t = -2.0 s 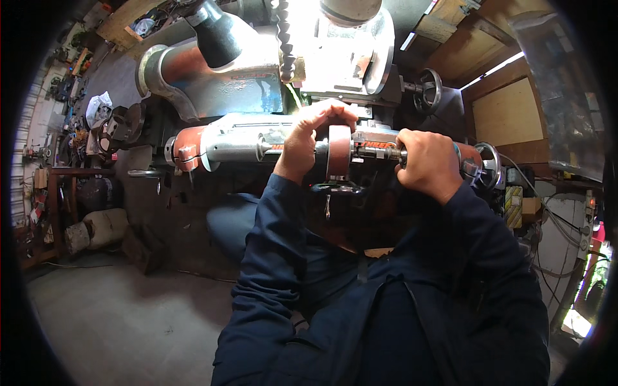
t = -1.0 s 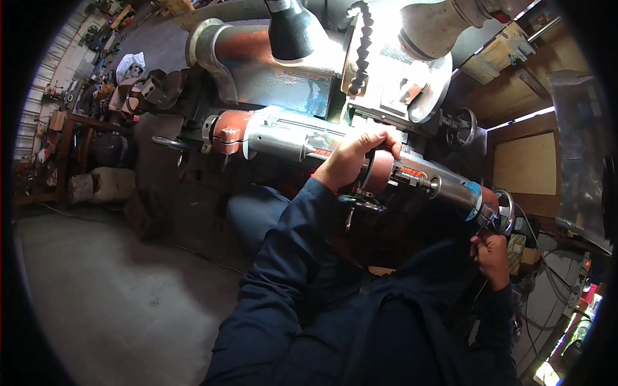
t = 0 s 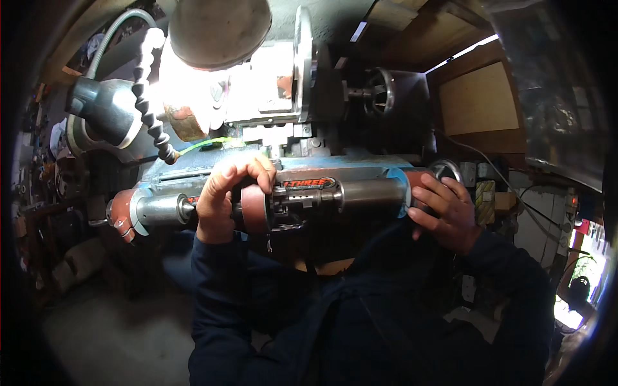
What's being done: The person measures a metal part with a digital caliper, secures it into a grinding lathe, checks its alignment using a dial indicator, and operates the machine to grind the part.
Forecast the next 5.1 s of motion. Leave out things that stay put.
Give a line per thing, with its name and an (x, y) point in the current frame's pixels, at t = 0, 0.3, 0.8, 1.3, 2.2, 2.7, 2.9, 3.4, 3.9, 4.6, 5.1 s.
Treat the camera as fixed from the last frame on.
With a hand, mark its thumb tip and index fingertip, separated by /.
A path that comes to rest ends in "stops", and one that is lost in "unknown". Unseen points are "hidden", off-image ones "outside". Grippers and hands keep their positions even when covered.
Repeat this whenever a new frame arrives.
metal camshaft with red drive wheel: (255, 207) (251, 208) (254, 205) (252, 205) (258, 204) (254, 182) (258, 186) (273, 178) (246, 187) (214, 179) (213, 179)
left hand: (226, 169)/(263, 192) (231, 174)/(262, 191) (243, 182)/(265, 195) (255, 182)/(258, 191) (263, 174)/(263, 185) (225, 193)/(233, 192) (236, 202)/(236, 195) (253, 198)/(246, 193) (232, 202)/(231, 192) (200, 191)/(206, 178) (196, 196)/(195, 172)
right hand: (415, 228)/(411, 212) (412, 225)/(412, 211) (412, 225)/(411, 214) (411, 222)/(411, 212) (407, 223)/(410, 209) (420, 233)/(455, 226) (432, 230)/(456, 215) (236, 176)/(249, 162) (224, 174)/(239, 162) (451, 217)/(460, 209) (459, 197)/(464, 200)

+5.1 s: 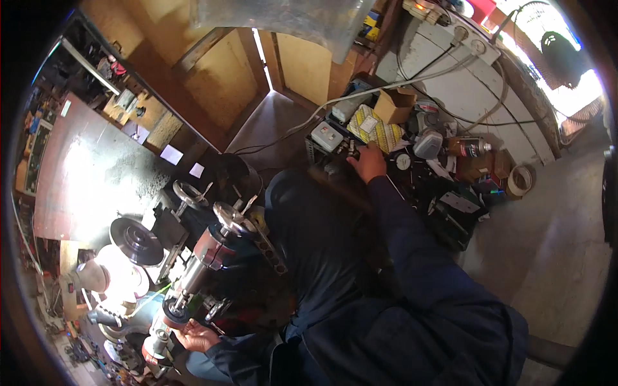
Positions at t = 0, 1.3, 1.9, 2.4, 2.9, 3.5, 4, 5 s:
small dark metal tool: (354, 153) (150, 325) (176, 313) (170, 314) (171, 314) (170, 315) (169, 312) hidden
round metal adjustment knob: (148, 360) (148, 360) (148, 360) (148, 360) (157, 348) (153, 353) (153, 349) (146, 361)
left hand: (173, 326)/(165, 315) (186, 314)/(181, 311) (187, 314)/(184, 309) (182, 327)/(183, 322) (142, 358)/(140, 336) (145, 369)/(147, 344) (142, 362)/(142, 336) (167, 307)/(174, 315)
right hand: (351, 155)/(361, 150) (159, 338)/(152, 322) (174, 323)/(172, 309) (174, 320)/(174, 310) (176, 321)/(173, 310) (174, 321)/(172, 311) (175, 322)/(172, 309) (228, 211)/(223, 189)

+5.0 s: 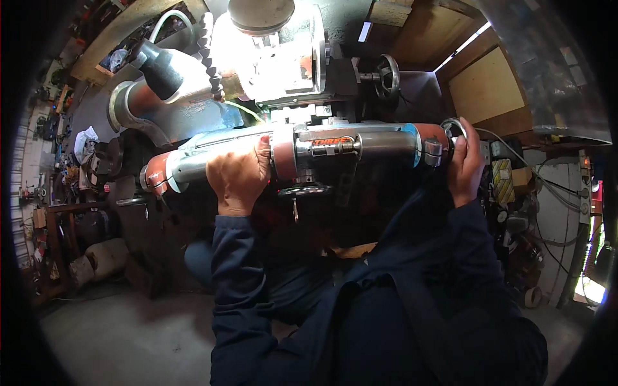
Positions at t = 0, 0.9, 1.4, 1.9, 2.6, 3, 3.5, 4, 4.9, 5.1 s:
left hand: (268, 138)/(256, 154) (267, 139)/(256, 155) (210, 151)/(212, 139) (205, 161)/(208, 149) (269, 172)/(244, 138) (270, 173)/(265, 131) (271, 172)/(271, 138) (271, 172)/(272, 137) (252, 174)/(242, 137) (228, 172)/(217, 141)

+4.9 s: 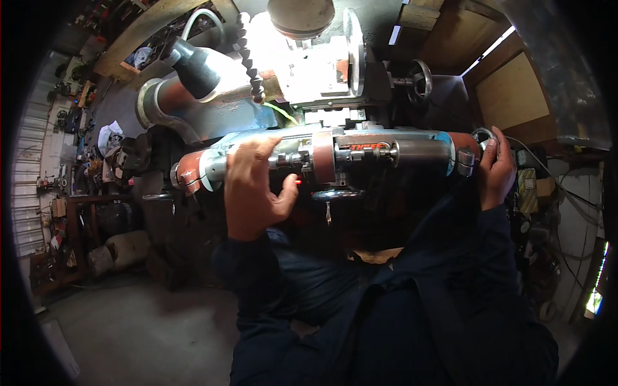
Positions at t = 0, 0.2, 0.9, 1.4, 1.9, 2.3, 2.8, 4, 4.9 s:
dial indicator with red arm and magnetic base: hidden hidden hidden hidden hidden (529, 227) (529, 227) (506, 149) (254, 118)
left hand: (287, 177)/(279, 140) (263, 174)/(253, 143) (189, 168)/(178, 153) (176, 165)/(175, 156) (184, 170)/(188, 156) (173, 157)/(177, 150) (160, 172)/(156, 169) (510, 202)/(515, 159) (225, 170)/(205, 151)
right hand: (493, 140)/(494, 127) (493, 140)/(493, 126) (492, 139)/(494, 126) (515, 167)/(534, 149) (491, 196)/(497, 189) (480, 189)/(491, 182) (490, 195)/(499, 188) (569, 168)/(564, 153) (267, 147)/(259, 96)

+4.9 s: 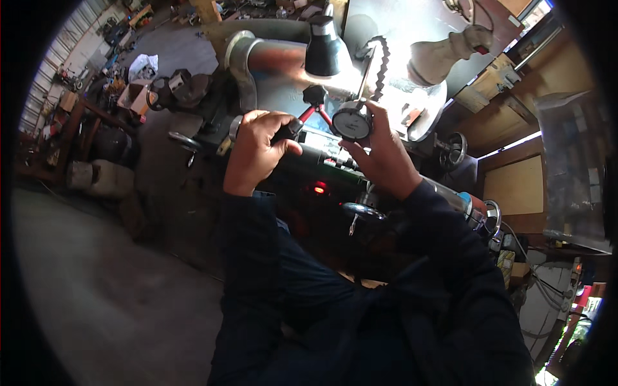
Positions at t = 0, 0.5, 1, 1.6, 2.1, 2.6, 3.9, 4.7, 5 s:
dial indicator with red arm and magnetic base: (328, 118) (334, 118) (332, 116) (339, 112) (348, 112) (339, 113) stops
left hand: (295, 145)/(291, 119) (294, 142)/(305, 124) (288, 136)/(293, 132) (333, 97)/(327, 94) (345, 89)/(335, 87) (334, 96)/(328, 89) (300, 121)/(297, 99) (341, 84)/(317, 79) (325, 82)/(315, 80)
right hand: (347, 145)/(363, 104) (347, 142)/(365, 96) (342, 141)/(363, 99) (344, 133)/(359, 102) (348, 129)/(359, 101) (342, 133)/(354, 102) (347, 120)/(353, 98) stops

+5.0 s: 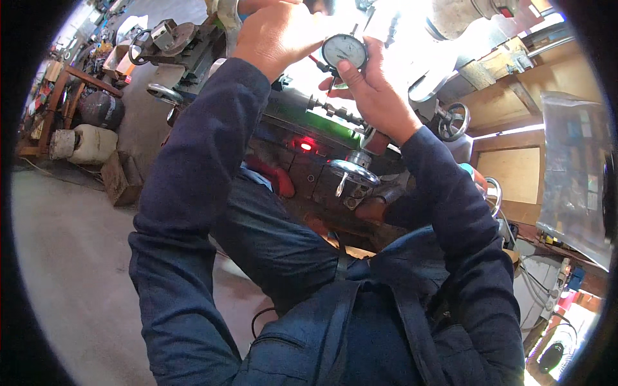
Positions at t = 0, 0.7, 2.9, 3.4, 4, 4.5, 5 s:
dial indicator with red arm and magnetic base: (332, 58) (331, 58) (317, 58) (315, 58) (321, 61) stops
left hand: (323, 24)/(312, 23) (323, 31)/(318, 27) (317, 34)/(323, 28) (284, 26)/(284, 19) (221, 52)/(232, 57) (220, 59)/(232, 60) (221, 60)/(234, 60)
right hand: (342, 63)/(349, 43) (341, 66)/(345, 51) (331, 69)/(338, 55) (328, 78)/(348, 47) (330, 97)/(343, 96) (498, 161)/(498, 149) (502, 210)/(498, 203)

